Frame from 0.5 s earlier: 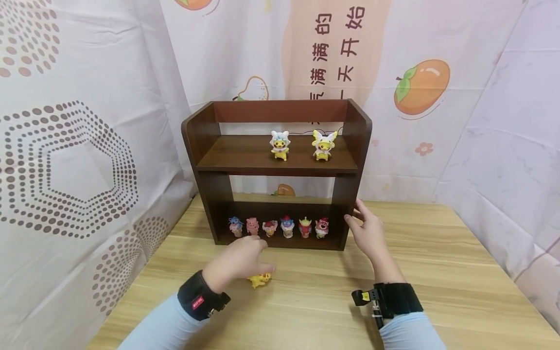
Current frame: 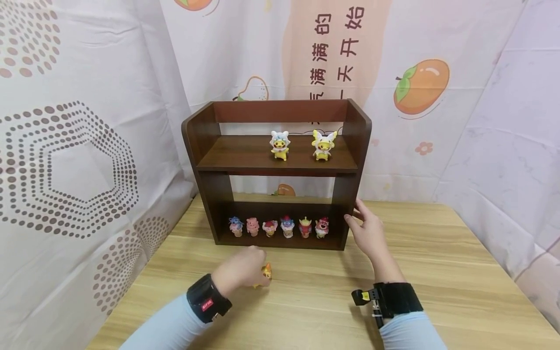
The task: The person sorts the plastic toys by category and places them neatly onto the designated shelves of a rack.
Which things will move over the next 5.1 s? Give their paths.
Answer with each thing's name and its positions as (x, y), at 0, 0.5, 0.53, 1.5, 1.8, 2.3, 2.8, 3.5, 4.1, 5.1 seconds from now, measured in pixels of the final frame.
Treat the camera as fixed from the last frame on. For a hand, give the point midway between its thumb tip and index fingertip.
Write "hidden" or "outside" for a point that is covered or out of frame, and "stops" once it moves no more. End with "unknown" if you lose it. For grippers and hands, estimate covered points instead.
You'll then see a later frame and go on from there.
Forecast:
yellow figurine with orange hood: (265, 273) (267, 273) (267, 273) (268, 273) (267, 269) (263, 245) (257, 224) (252, 203) (242, 182) (231, 149)
left hand: (268, 280) (268, 284) (268, 284) (270, 284) (266, 280) (270, 253) (266, 227) (261, 204) (251, 181) (238, 147)

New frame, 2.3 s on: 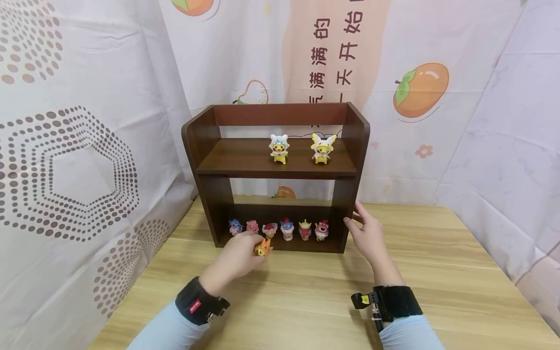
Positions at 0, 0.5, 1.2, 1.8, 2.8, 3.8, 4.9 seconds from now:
yellow figurine with orange hood: (263, 248) (256, 228) (251, 207) (241, 185) (230, 152) (229, 147) (234, 149)
left hand: (269, 255) (266, 229) (260, 207) (250, 184) (237, 150) (234, 143) (238, 145)

